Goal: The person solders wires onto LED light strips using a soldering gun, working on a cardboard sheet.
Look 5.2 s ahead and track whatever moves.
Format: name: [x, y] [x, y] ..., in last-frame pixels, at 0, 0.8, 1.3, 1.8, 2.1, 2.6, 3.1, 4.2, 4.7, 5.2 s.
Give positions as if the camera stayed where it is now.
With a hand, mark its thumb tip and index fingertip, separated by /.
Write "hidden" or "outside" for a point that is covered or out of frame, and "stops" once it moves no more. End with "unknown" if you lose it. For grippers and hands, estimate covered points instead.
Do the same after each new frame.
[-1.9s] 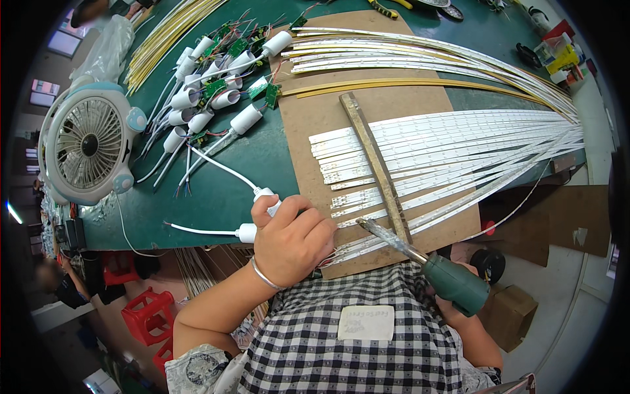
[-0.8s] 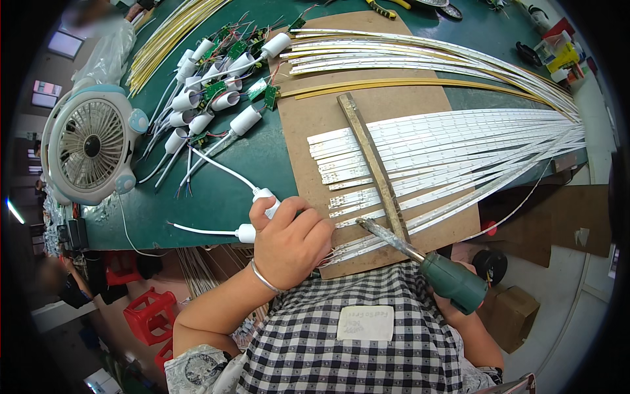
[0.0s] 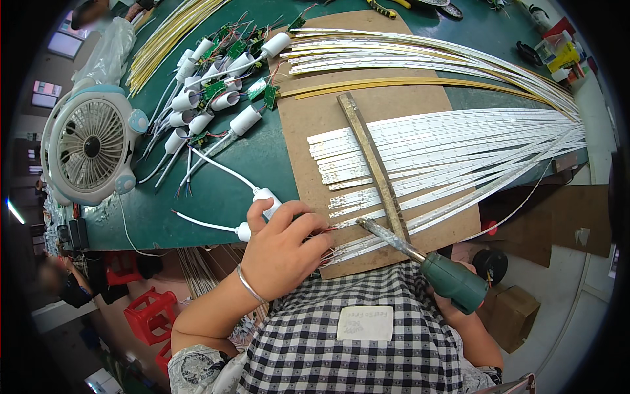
green soldering gun: [447, 277] [447, 277] [447, 277] [441, 278] [436, 279] [452, 274] [450, 274] [452, 272] [464, 259] [464, 257]
white end cap with cable and circuit board: [266, 201] [264, 199] [264, 196] [264, 196] [263, 196] [263, 197] [263, 196] hidden [264, 245] [264, 245]
white end cap with cable and circuit board: [245, 120] [245, 120] [245, 120] [245, 120] [245, 120] [245, 120] [245, 120] [245, 120] [245, 120] [246, 152]
left hand: [318, 248]/[327, 242] [314, 245]/[321, 243] [327, 230]/[325, 228] [326, 231]/[328, 229] [326, 231]/[326, 229] [325, 229]/[326, 229] [327, 229]/[325, 229] [308, 231]/[302, 210] [276, 206]/[265, 191] [283, 86]/[274, 84]
right hand: [430, 288]/[429, 279] [432, 286]/[430, 278] [431, 285]/[431, 278] [422, 294]/[425, 273] [416, 297]/[423, 273] [429, 291]/[430, 269] [425, 290]/[430, 268] [433, 287]/[434, 264] [445, 279]/[439, 250] [446, 276]/[438, 249]

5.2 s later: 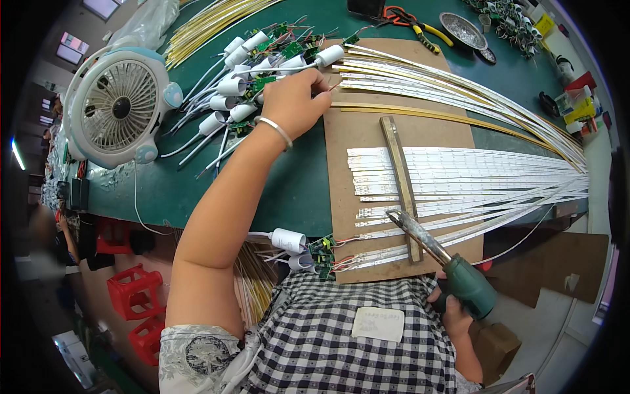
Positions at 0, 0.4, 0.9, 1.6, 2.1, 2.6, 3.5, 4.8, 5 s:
green soldering gun: [465, 281] [461, 280] [454, 284] [444, 290] [443, 290] [439, 288] [437, 289] [445, 292] [446, 292]
white end cap with cable and circuit board: [286, 151] [282, 175] [278, 205] stops
left hand: [331, 96]/[322, 92] [344, 222]/[347, 216] [343, 228]/[342, 228] [341, 226]/[341, 225] [337, 235]/[342, 232] [336, 235]/[345, 232] [336, 233]/[343, 233] [340, 232]/[345, 229] [344, 229]/[346, 226]
right hand: [448, 295]/[442, 271] [445, 297]/[441, 271] [433, 299]/[435, 279] [423, 304]/[425, 288] [425, 300]/[425, 291] [420, 297]/[423, 285] [420, 300]/[421, 287] [427, 300]/[430, 288] [427, 301]/[432, 286]

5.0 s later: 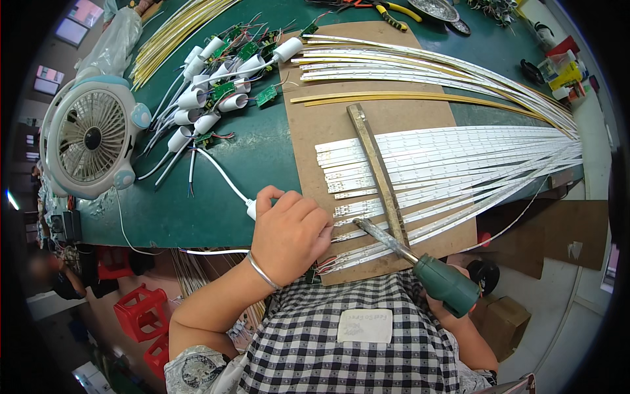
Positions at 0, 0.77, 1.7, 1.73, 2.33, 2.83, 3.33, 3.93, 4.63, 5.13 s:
green soldering gun: [441, 281] [439, 279] [443, 278] [448, 277] [443, 278] [455, 269] [460, 261] [473, 252] [413, 214] [431, 223]
white end cap with cable and circuit board: [252, 209] [255, 209] [256, 208] [256, 208] [253, 208] [253, 206] [261, 237] stops
white end cap with cable and circuit board: [179, 140] [179, 140] [179, 140] [179, 140] [179, 140] [179, 140] [179, 140] [225, 178] [278, 222] [275, 223]
left hand: [323, 228]/[325, 226] [322, 229]/[321, 227] [321, 227]/[321, 226] [321, 227]/[321, 226] [320, 228]/[320, 228] [319, 248]/[320, 227] [227, 158]/[228, 148] [288, 194]/[287, 185] [347, 262]/[350, 256] [347, 257]/[343, 256]
right hand: [422, 292]/[425, 276] [423, 290]/[423, 279] [416, 295]/[421, 271] [418, 296]/[423, 269] [419, 296]/[422, 273] [432, 283]/[430, 272] [441, 280]/[437, 256] [461, 278]/[438, 249] [385, 257]/[381, 235] [397, 262]/[387, 241]

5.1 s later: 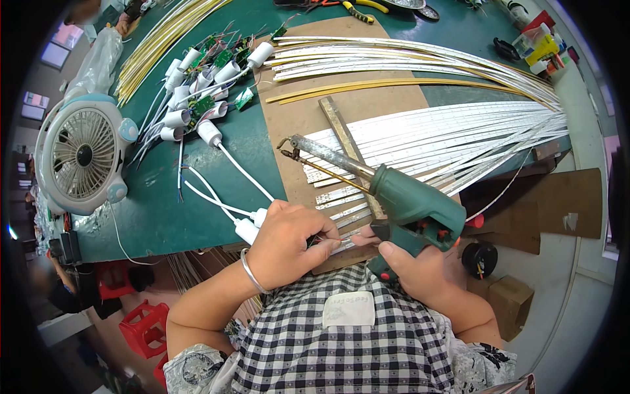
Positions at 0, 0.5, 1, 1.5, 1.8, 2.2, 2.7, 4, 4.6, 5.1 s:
green soldering gun: [411, 202] [406, 200] [399, 205] [399, 195] [424, 186] [433, 168] [447, 169] [429, 255] [420, 255] [423, 256]
white end cap with cable and circuit board: [260, 217] [259, 216] [259, 218] [258, 213] [267, 219] [273, 227] [255, 222] [239, 191] stops
left hand: [333, 245]/[329, 243] [329, 246]/[327, 245] [325, 249]/[326, 247] [324, 244]/[323, 243] [354, 237]/[352, 229] [369, 240]/[374, 231] [352, 230]/[346, 222] [301, 220]/[310, 207] stops
right hand: [381, 243]/[370, 224] [374, 244]/[367, 222] [366, 248]/[359, 225] [373, 241]/[361, 217] [398, 227]/[390, 209] [396, 222]/[395, 206] [403, 216]/[410, 203] [406, 270]/[405, 254] [399, 269]/[398, 259] [398, 275]/[398, 260]

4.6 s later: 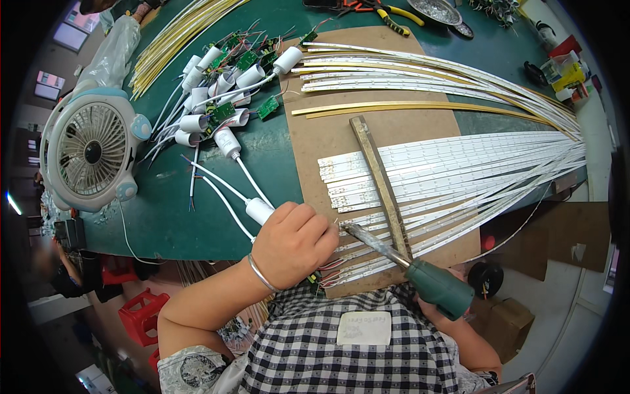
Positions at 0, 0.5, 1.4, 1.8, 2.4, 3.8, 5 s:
green soldering gun: [434, 284] [438, 286] [435, 286] [439, 285] [451, 285] [444, 284] [441, 288]
left hand: [322, 243]/[331, 230] [323, 243]/[332, 229] [324, 242]/[331, 230] [324, 243]/[332, 230] [321, 244]/[332, 229] [328, 237]/[330, 230] [329, 232]/[331, 229]
right hand: [413, 296]/[413, 286] [412, 302]/[412, 287] [415, 298]/[415, 282] [414, 298]/[416, 287] [427, 298]/[443, 270] [424, 298]/[426, 282] [421, 296]/[423, 283]

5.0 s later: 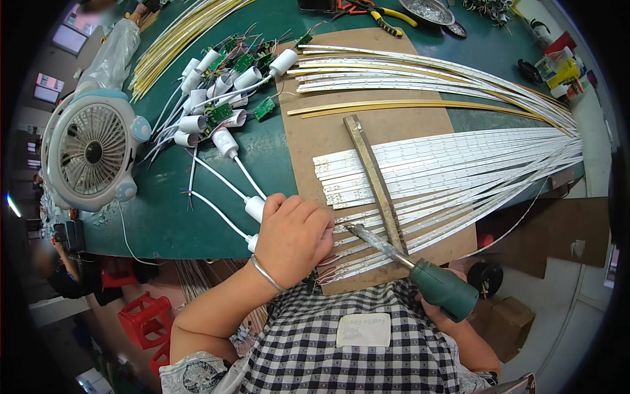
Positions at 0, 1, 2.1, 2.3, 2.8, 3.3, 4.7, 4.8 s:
green soldering gun: [438, 286] [446, 281] [467, 262] [474, 258] [476, 251] [479, 254] [479, 256] [480, 260]
white end cap with cable and circuit board: [256, 208] [257, 207] [245, 209] [248, 218] [256, 241] [250, 242] stops
white end cap with cable and circuit board: [225, 143] [225, 143] [225, 143] [225, 143] [225, 143] [223, 141] [203, 184] [203, 184]
left hand: [324, 230]/[326, 227] [325, 231]/[325, 229] [320, 226]/[318, 218] [282, 210]/[273, 193] [268, 242]/[261, 226] [233, 174]/[240, 169] [188, 103]/[196, 100] [213, 127]/[222, 115]
right hand: [417, 294]/[420, 281] [428, 290]/[425, 283] [448, 280]/[442, 258] [454, 274]/[451, 252] [457, 269]/[459, 246] [462, 273]/[459, 251] stops

